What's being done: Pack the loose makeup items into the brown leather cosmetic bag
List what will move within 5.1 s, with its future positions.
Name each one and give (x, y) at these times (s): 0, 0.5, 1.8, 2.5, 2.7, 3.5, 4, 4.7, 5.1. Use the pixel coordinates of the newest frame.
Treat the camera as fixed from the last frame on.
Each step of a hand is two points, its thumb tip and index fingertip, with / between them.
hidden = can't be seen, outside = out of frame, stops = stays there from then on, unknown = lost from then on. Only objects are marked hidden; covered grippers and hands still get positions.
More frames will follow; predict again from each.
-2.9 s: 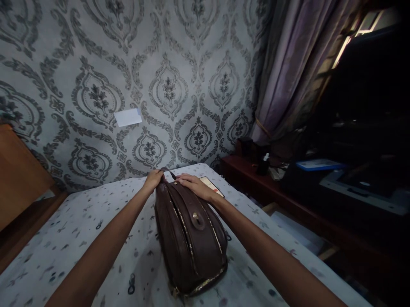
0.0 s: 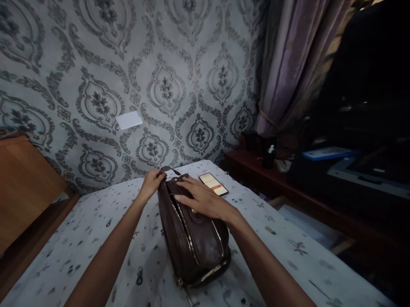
left hand: (165, 174)/(166, 178) (163, 170)/(167, 175) (181, 167)/(179, 172) (165, 173)/(163, 175) (165, 174)/(162, 180) (167, 179)/(169, 177) (185, 174)/(180, 177) (188, 177)/(185, 180) (176, 179)/(176, 172)
right hand: (176, 197)/(173, 184) (176, 202)/(175, 185) (181, 206)/(184, 189) (182, 213)/(180, 198) (176, 226)/(174, 207) (194, 211)/(189, 199) (196, 211)/(190, 200) (194, 211)/(189, 199) (196, 213)/(192, 197)

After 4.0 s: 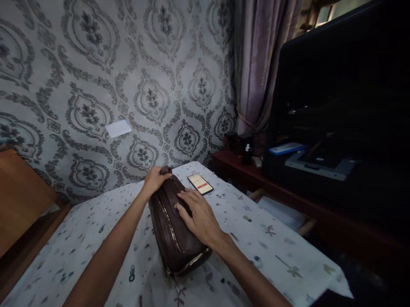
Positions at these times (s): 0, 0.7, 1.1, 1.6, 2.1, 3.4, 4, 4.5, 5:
left hand: (171, 174)/(167, 178) (173, 177)/(171, 180) (162, 180)/(163, 173) (153, 185)/(155, 184) (155, 183)/(156, 186) (175, 179)/(173, 183) (169, 186)/(169, 178) (154, 186)/(155, 188) (158, 188)/(156, 193)
right hand: (179, 205)/(174, 196) (177, 205)/(174, 196) (178, 207)/(176, 193) (172, 217)/(169, 202) (171, 216)/(169, 203) (181, 209)/(177, 201) (183, 211)/(178, 200) (174, 224)/(170, 211) (173, 225)/(170, 212)

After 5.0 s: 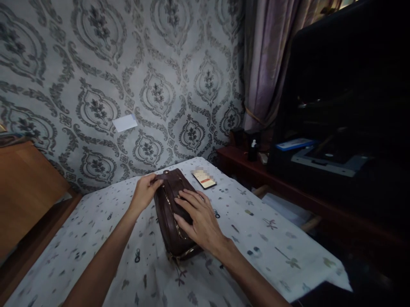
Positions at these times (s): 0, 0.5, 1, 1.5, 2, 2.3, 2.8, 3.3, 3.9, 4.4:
left hand: (162, 180)/(161, 185) (179, 179)/(181, 175) (180, 171)/(177, 176) (181, 171)/(178, 175) (182, 173)/(177, 178) (185, 176)/(178, 182) (165, 184)/(162, 186) (163, 186)/(159, 193) (180, 180)/(181, 174) (183, 176)/(180, 179)
right hand: (177, 214)/(173, 202) (190, 206)/(187, 193) (191, 205)/(186, 195) (193, 206)/(187, 195) (192, 201)/(184, 194) (193, 202)/(185, 193) (177, 221)/(172, 208) (175, 224)/(170, 210) (195, 210)/(189, 196) (198, 207)/(189, 198)

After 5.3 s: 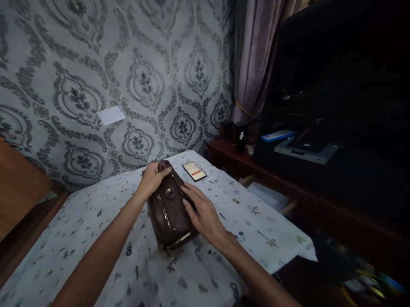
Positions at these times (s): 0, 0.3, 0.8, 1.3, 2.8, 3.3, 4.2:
left hand: (172, 168)/(168, 173) (173, 171)/(168, 177) (172, 176)/(171, 175) (154, 182)/(152, 185) (172, 185)/(170, 180) (173, 173)/(171, 181) (168, 182)/(167, 177)
right hand: (186, 200)/(180, 186) (188, 200)/(177, 186) (188, 199)/(179, 186) (176, 209)/(169, 196) (190, 194)/(183, 187) (193, 207)/(182, 192) (192, 211)/(182, 196)

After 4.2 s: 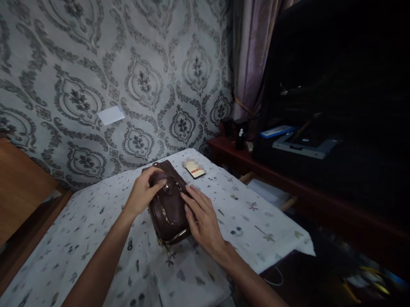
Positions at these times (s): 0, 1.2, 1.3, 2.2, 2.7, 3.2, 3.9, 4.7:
left hand: (165, 179)/(165, 174) (154, 184)/(155, 190) (154, 185)/(156, 189) (170, 189)/(175, 181) (175, 180)/(174, 183) (178, 182)/(174, 189) (154, 192)/(156, 192) (156, 199)/(158, 206)
right hand: (189, 207)/(179, 193) (174, 222)/(167, 203) (174, 221)/(167, 202) (188, 210)/(183, 194) (192, 209)/(180, 194) (194, 209)/(180, 193) (176, 223)/(174, 203) (176, 222)/(173, 202)

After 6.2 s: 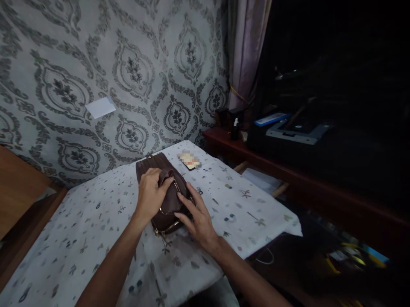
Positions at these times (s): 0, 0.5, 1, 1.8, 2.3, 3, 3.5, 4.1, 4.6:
left hand: (170, 176)/(170, 181) (173, 178)/(171, 183) (177, 188)/(174, 193) (160, 204)/(158, 189) (152, 201)/(154, 203) (152, 207)/(155, 208) (172, 205)/(175, 190) (176, 188)/(176, 193) (176, 186)/(174, 192)
right hand: (178, 211)/(177, 193) (177, 209)/(177, 192) (176, 210)/(182, 189) (179, 212)/(184, 187) (177, 209)/(181, 185) (177, 210)/(181, 186) (178, 213)/(184, 188) (178, 208)/(186, 185) (177, 211)/(185, 184)

